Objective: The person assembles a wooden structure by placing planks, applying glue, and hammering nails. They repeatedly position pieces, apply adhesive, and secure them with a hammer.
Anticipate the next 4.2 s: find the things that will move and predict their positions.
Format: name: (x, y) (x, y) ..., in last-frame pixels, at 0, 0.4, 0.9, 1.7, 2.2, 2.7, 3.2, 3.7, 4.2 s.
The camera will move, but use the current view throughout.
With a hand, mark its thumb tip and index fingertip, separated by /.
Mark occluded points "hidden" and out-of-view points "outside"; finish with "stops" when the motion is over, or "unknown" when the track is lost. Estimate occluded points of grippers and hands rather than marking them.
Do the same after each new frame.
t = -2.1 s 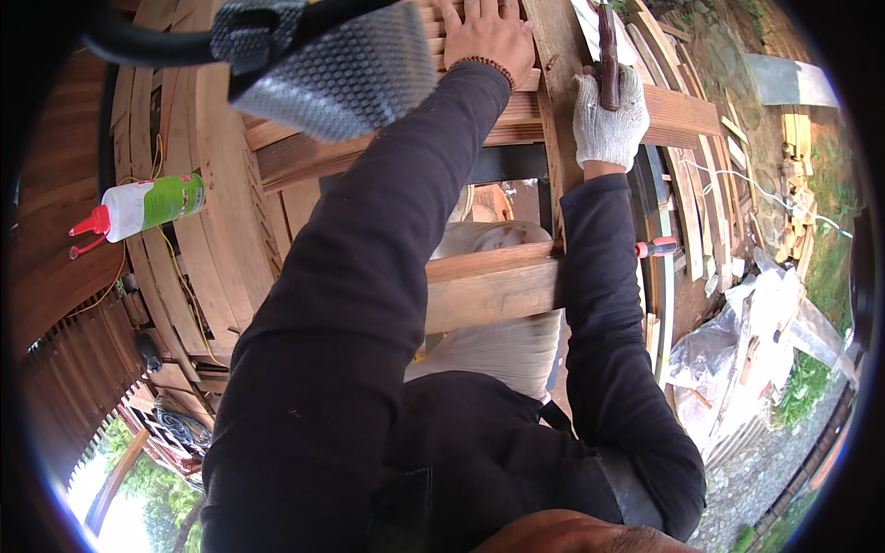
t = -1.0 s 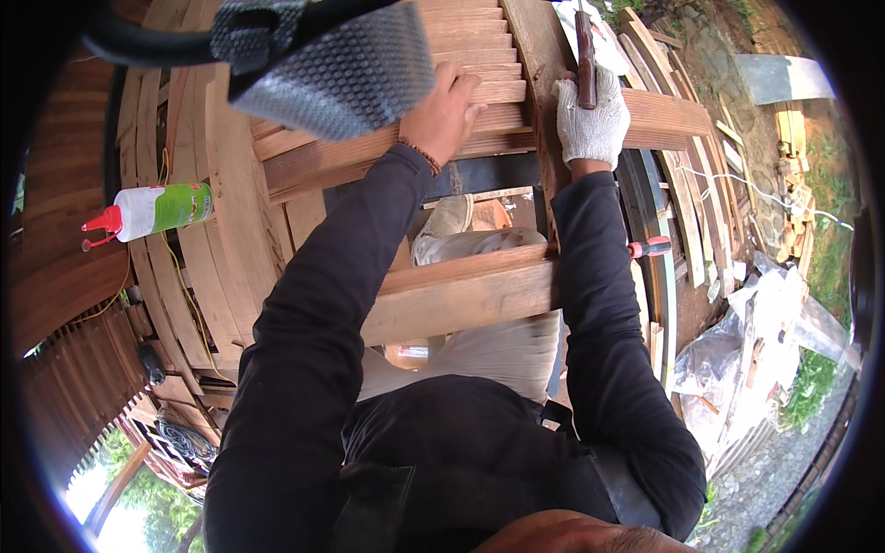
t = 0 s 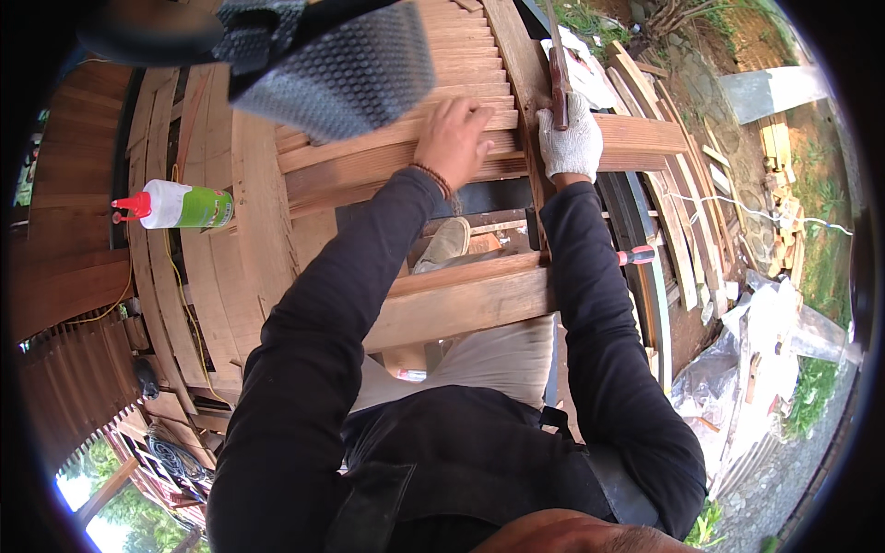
hand saw with reddish-brown handle: (557, 62) (560, 55) (381, 44) (416, 126) stops
white glue bottle with green label and red cap: (180, 206) (180, 206) (180, 206) (180, 206) (198, 202) (626, 372) (716, 316) (711, 294) (463, 148)
left hand: (493, 144)/(493, 123) (378, 262)/(384, 249) (381, 255)/(378, 242) (334, 250)/(316, 235) (211, 195)/(191, 177) (470, 264)/(479, 262) (410, 268)/(392, 256) (405, 279)/(392, 261) (282, 209)/(250, 199)
right hand: (540, 110)/(558, 101) (545, 94)/(563, 87) (435, 96)/(431, 77) (360, 200)/(348, 174) (456, 356)/(460, 323) (593, 351)/(657, 325) (745, 315)/(774, 298) (750, 295)/(752, 260) (481, 141)/(496, 116)

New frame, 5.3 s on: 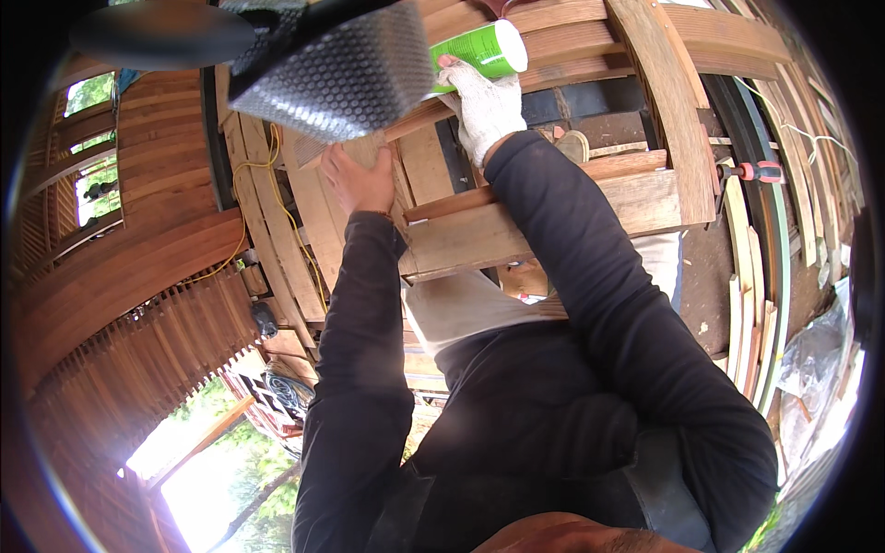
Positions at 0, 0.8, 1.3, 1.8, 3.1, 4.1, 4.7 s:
white glue bottle with green label and red cap: (467, 55) (479, 52) (485, 51) (486, 49) (475, 149) (564, 96) (561, 91)
left hand: (384, 147)/(337, 143) (378, 149)/(334, 142) (378, 147)/(333, 141) (376, 148)/(333, 141) (390, 140)/(345, 136) stops
right hand: (445, 67)/(456, 54) (444, 66)/(463, 53) (443, 67)/(465, 50) (434, 76)/(458, 53) (484, 168)/(440, 137) (576, 122)/(531, 96) (567, 110)/(533, 90)

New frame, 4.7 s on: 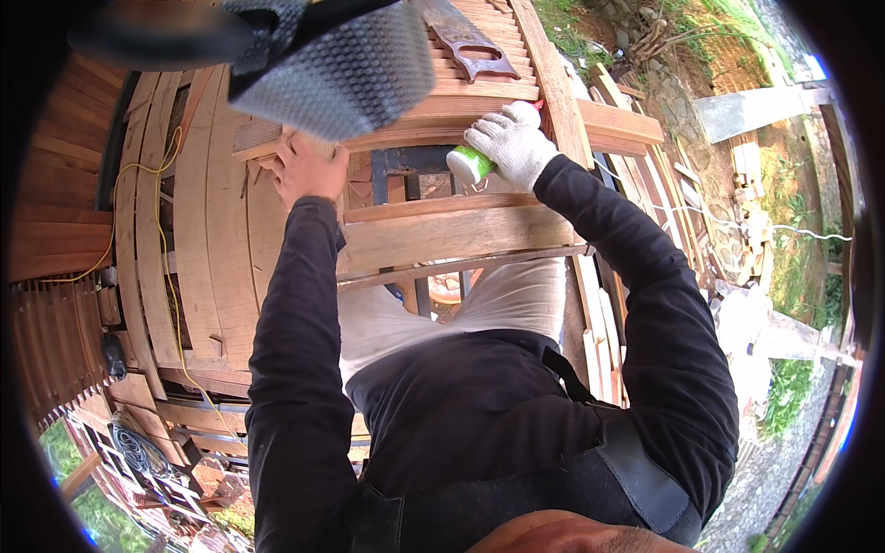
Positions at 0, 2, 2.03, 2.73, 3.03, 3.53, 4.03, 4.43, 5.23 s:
white glue bottle with green label and red cap: (491, 144) (424, 19) stops
thin wooden slat: hidden hidden hidden hidden hidden hidden outside outside (547, 106)
left hand: (338, 149)/(296, 132) (332, 166)/(292, 145) (330, 170)/(290, 149) (330, 166)/(290, 143) (331, 164)/(291, 142) (332, 163)/(293, 141) (334, 163)/(293, 141) (330, 171)/(291, 145) (401, 156)/(384, 135)
right hand: (489, 160)/(471, 139) (376, 102)/(374, 86) (367, 124)/(367, 109) (537, 118)/(558, 98) (539, 110)/(557, 100) (537, 112)/(560, 103) (554, 72)/(564, 72) (489, 1)/outside (643, 164)/(645, 147)

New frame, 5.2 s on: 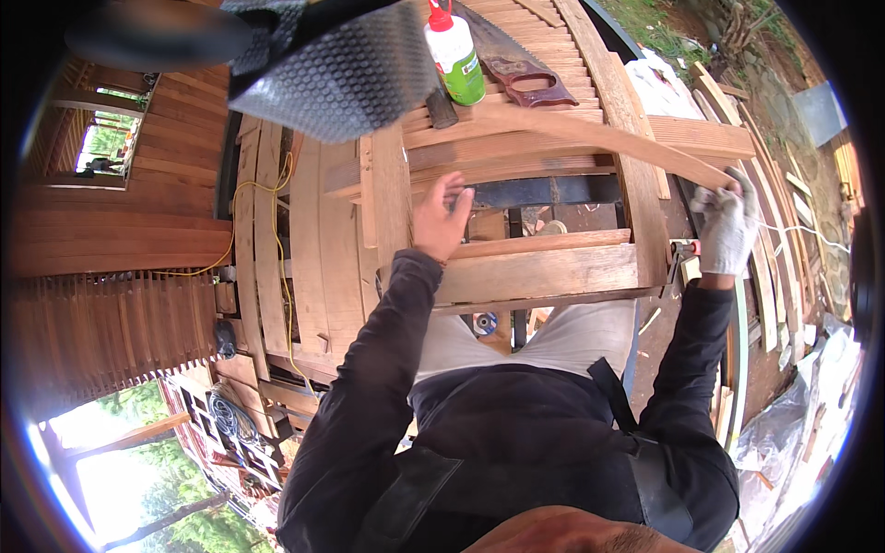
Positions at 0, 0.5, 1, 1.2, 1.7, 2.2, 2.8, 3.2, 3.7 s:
dark metal hatchet hammer: (438, 104) (438, 104) (438, 104) (438, 104) (438, 104) (438, 104) (438, 104) (425, 96) (370, 107)
thin wooden slat: (602, 135) (519, 139) (511, 135) (509, 131) (510, 131) (509, 130) (506, 133) (517, 132) (517, 132)
left hand: (470, 196)/(456, 175) (435, 148)/(439, 151) (430, 151)/(435, 154) (429, 150)/(436, 154) (432, 153)/(436, 154) (430, 152)/(435, 154) (425, 153)/(434, 158) (447, 108)/(419, 108) (387, 146)/(382, 150)
right hand: (723, 191)/(725, 169) (629, 134)/(622, 125) (617, 123)/(610, 116) (615, 117)/(610, 111) (616, 119)/(611, 117) (614, 119)/(609, 117) (607, 123)/(606, 115) (616, 118)/(621, 106) (651, 127)/(657, 115)

